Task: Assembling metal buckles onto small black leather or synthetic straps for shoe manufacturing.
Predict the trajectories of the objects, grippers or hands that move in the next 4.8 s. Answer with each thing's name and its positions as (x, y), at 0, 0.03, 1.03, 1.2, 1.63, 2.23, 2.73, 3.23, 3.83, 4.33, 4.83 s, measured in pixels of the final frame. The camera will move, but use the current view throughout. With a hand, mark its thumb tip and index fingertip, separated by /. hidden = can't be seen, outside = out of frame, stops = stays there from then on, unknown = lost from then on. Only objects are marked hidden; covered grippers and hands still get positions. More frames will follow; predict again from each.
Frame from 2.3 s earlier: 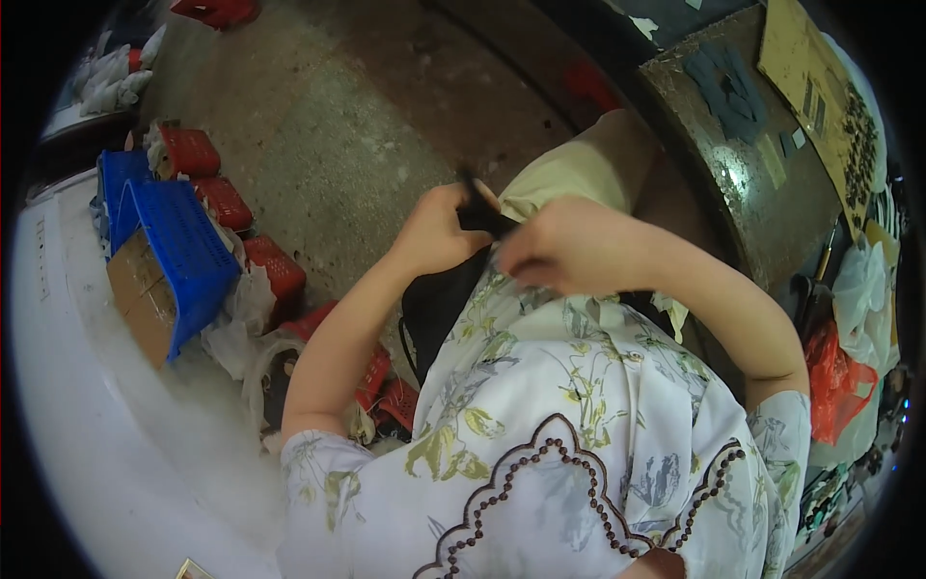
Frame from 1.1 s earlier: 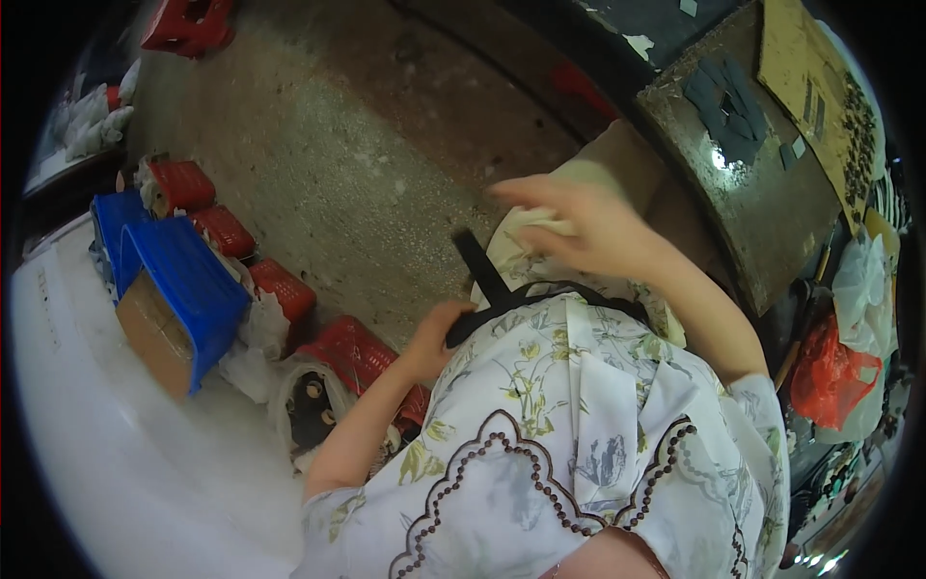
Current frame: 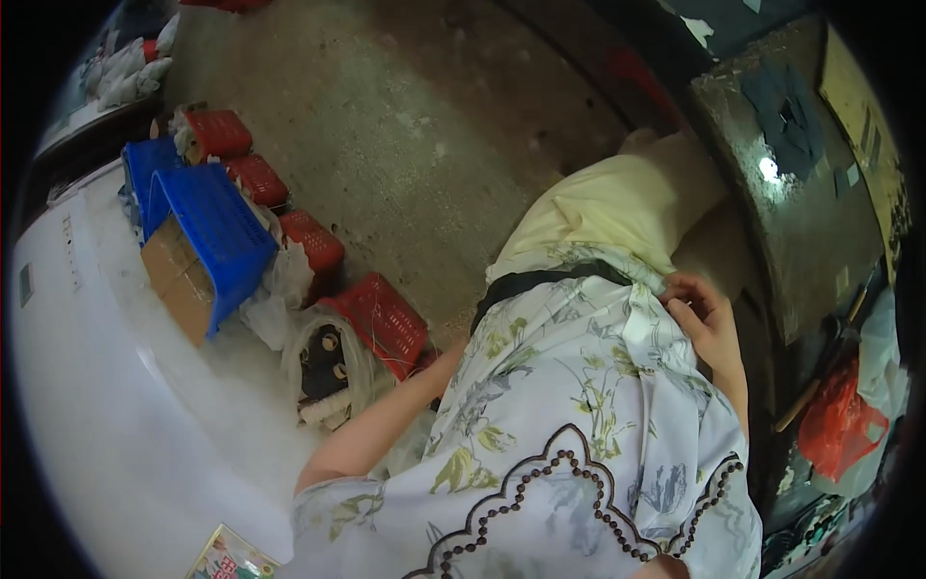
small black leather strap: (841, 181) (841, 181) (841, 181) (841, 181) (841, 181) (841, 181) (833, 191) (854, 224) (796, 68) (801, 81) (793, 72)
left hand: (491, 356)/(497, 355) (492, 356)/(497, 355) (487, 204)/(489, 192) (545, 156)/(546, 153) (568, 113)/(567, 117) (714, 59)/(712, 19) (826, 182)/(833, 174) (839, 207)/(852, 203) (784, 60)/(790, 47) (786, 68)/(799, 63) (781, 64)/(789, 57)
right hand: (673, 305)/(670, 281) (674, 305)/(671, 281) (692, 328)/(689, 324) (683, 318)/(679, 313) (673, 385)/(671, 378) (782, 361)/(778, 354) (845, 271)/(857, 260) (851, 241)/(852, 237) unknown

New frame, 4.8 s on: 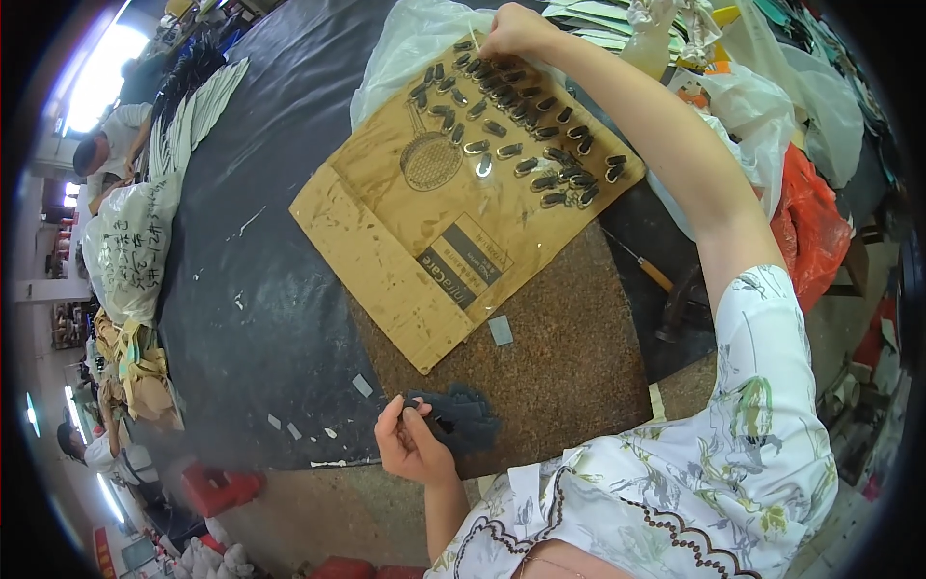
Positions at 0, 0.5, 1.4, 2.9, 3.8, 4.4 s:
small black leather strap: (411, 404) (414, 405) (473, 409) (495, 400) (493, 393) (513, 383)
oval metal buckle: hidden hidden (540, 383) (528, 378) (518, 388) (544, 377)
left hand: (407, 411)/(399, 398) (409, 409)/(401, 400) (471, 408)/(460, 400) (496, 408)/(492, 390) (489, 396)/(484, 388) (507, 386)/(503, 368)
right hand: (484, 55)/(506, 49) (464, 22)/(464, 19) (547, 389)/(542, 377) (540, 381)/(524, 368) (518, 399)/(515, 390) (551, 388)/(542, 377)

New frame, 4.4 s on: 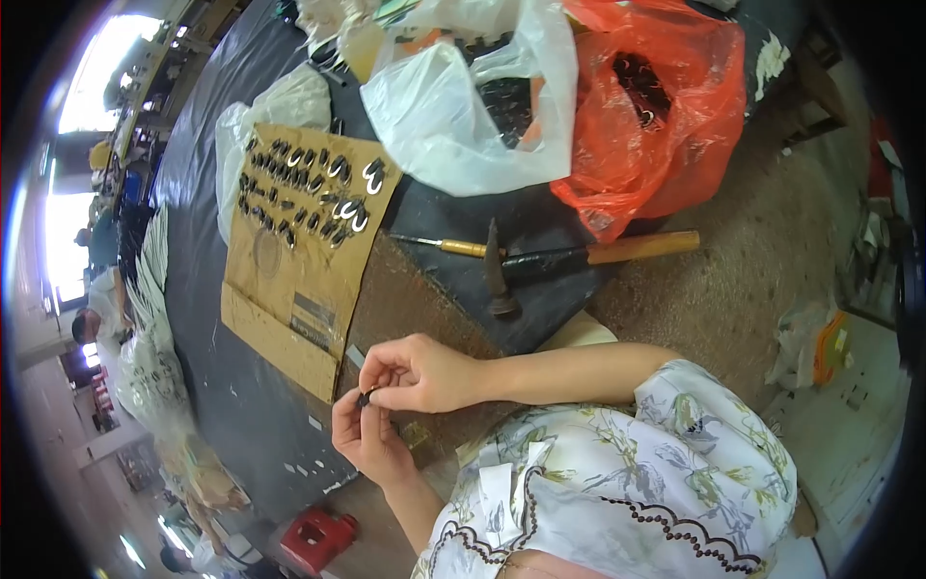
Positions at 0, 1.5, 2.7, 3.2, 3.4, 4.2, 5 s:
oval metal buckle: (372, 391) (375, 394) (382, 382) (383, 384) (383, 383) (388, 379) (382, 392)
right hand: (378, 400)/(373, 391) (388, 390)/(375, 385) (385, 389)/(386, 384) (388, 391)/(389, 386) (389, 390)/(390, 385) (392, 387)/(394, 379) (393, 390)/(380, 388)

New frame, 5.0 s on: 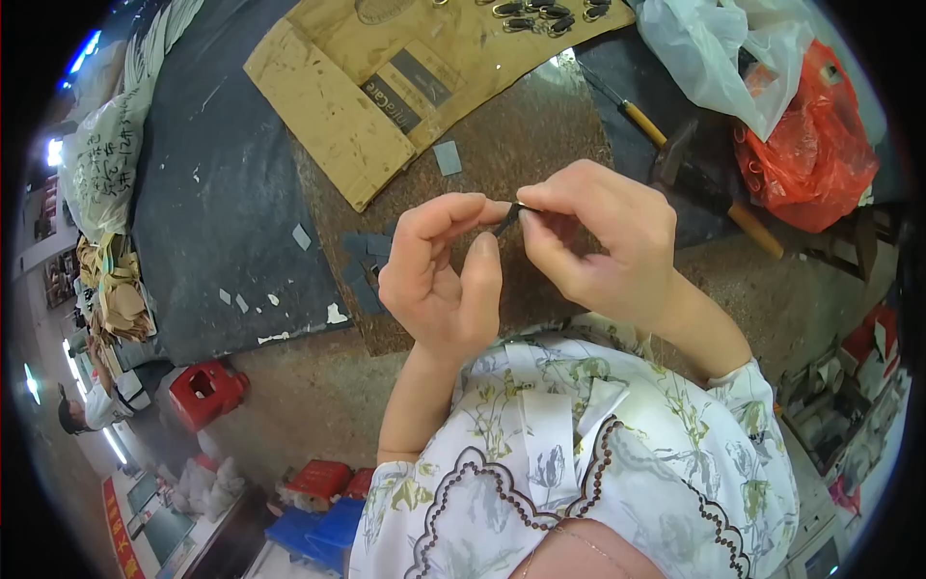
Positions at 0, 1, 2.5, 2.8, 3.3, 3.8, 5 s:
small black leather strap: (508, 219) (528, 270) (498, 215) (500, 214) (497, 217) stops
oval metal buckle: (527, 207) (556, 272) (522, 212) (520, 211) (516, 214) (526, 224) (519, 209)
left hand: (479, 239)/(466, 199) (505, 278)/(512, 259) (472, 205)/(499, 210) (471, 204)/(499, 207) (469, 204)/(488, 212) (463, 202)/(477, 212) (487, 215)/(503, 212)
right hand: (539, 213)/(537, 199) (571, 278)/(573, 264) (523, 212)/(524, 207) (522, 215)/(519, 212) (524, 220)/(523, 216) (535, 231)/(541, 232) (527, 216)/(533, 221)

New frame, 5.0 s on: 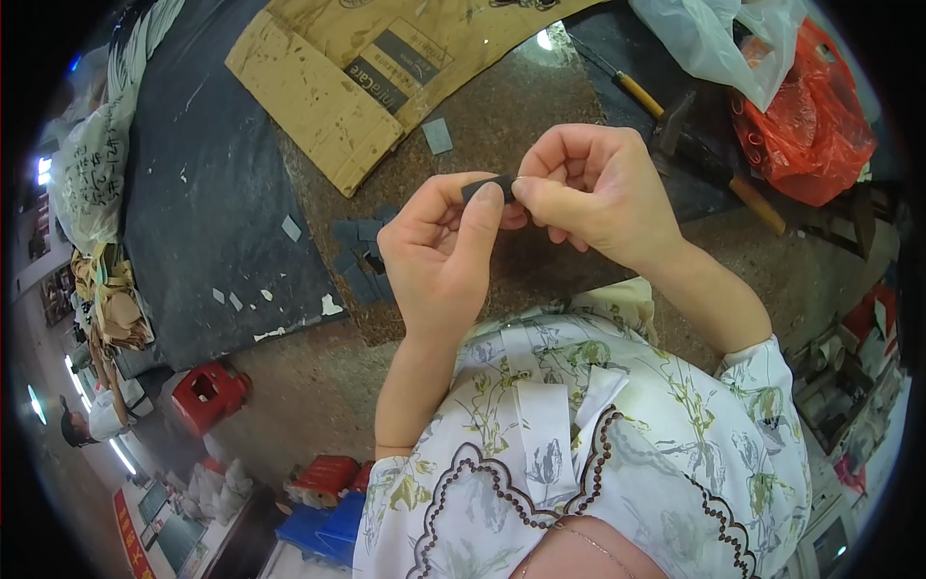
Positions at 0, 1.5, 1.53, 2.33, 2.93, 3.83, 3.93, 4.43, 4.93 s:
small black leather strap: (489, 188) (520, 279) (521, 279) (501, 229) (509, 221) (516, 248) (515, 254) (514, 248) (507, 242)
oval metal buckle: (517, 182) (551, 282) (552, 282) (528, 220) (529, 217) (554, 230) (552, 236) (537, 233) (537, 245)
left hand: (483, 189)/(499, 187) (497, 269)/(499, 260) (497, 271)/(499, 262) (481, 225)/(496, 223) (502, 245)/(496, 224) (483, 247)/(475, 215) (522, 275)/(520, 244) (504, 258)/(511, 253) (510, 274)/(521, 258)
right hand: (526, 188)/(532, 195) (595, 277)/(589, 274) (595, 278)/(590, 278) (536, 229)/(535, 226) (534, 215)/(540, 224) (548, 253)/(562, 247) (546, 260)/(563, 254) (540, 245)/(545, 257) (534, 229)/(548, 256)

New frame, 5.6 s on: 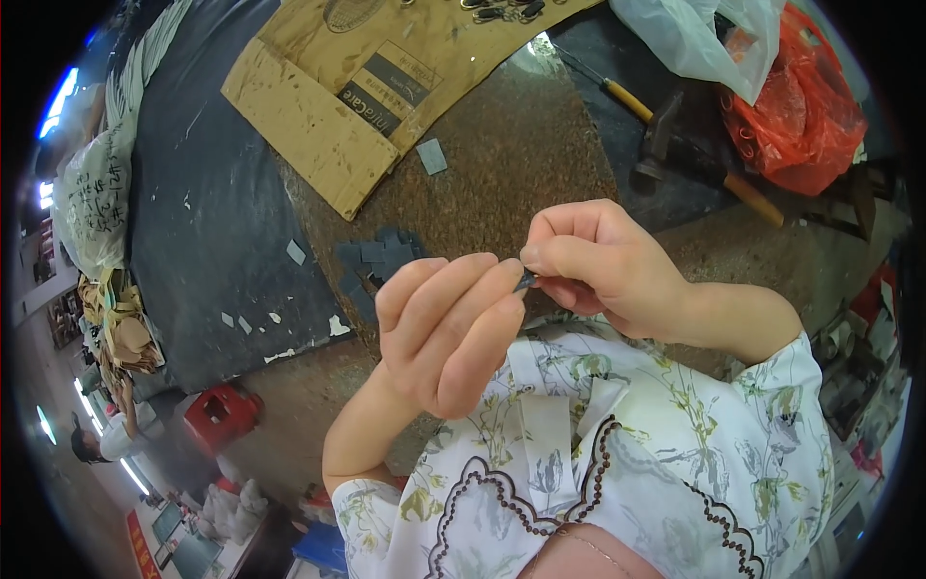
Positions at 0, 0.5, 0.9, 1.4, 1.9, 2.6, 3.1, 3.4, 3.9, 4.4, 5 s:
small black leather strap: (522, 281) (503, 274) (524, 293) (503, 296) (497, 285) (524, 302) (516, 319) (508, 317) (495, 315) (493, 298) (491, 280)
oval metal buckle: (532, 279) (518, 275) (536, 286) (536, 276) (529, 267) (534, 291) (530, 311) (526, 283) (528, 282) (508, 299) (520, 267)
left hand: (507, 310)/(509, 295) (502, 289)/(453, 248) (510, 303)/(462, 224) (513, 308)/(452, 229) (507, 288)/(449, 222) (509, 317)/(464, 259) (502, 361)/(519, 379) (494, 339)/(479, 355) (501, 315)/(493, 299) (502, 334)/(507, 340) (493, 290)/(453, 247)
right hand: (528, 255)/(552, 279) (526, 278)/(526, 282) (534, 298)/(536, 289) (530, 296)/(532, 298) (536, 284)/(535, 275) (539, 313)/(535, 311) (532, 326)/(532, 333) (523, 300)/(527, 309) (525, 303)/(522, 308) (519, 293)/(524, 310) (528, 289)/(524, 278)

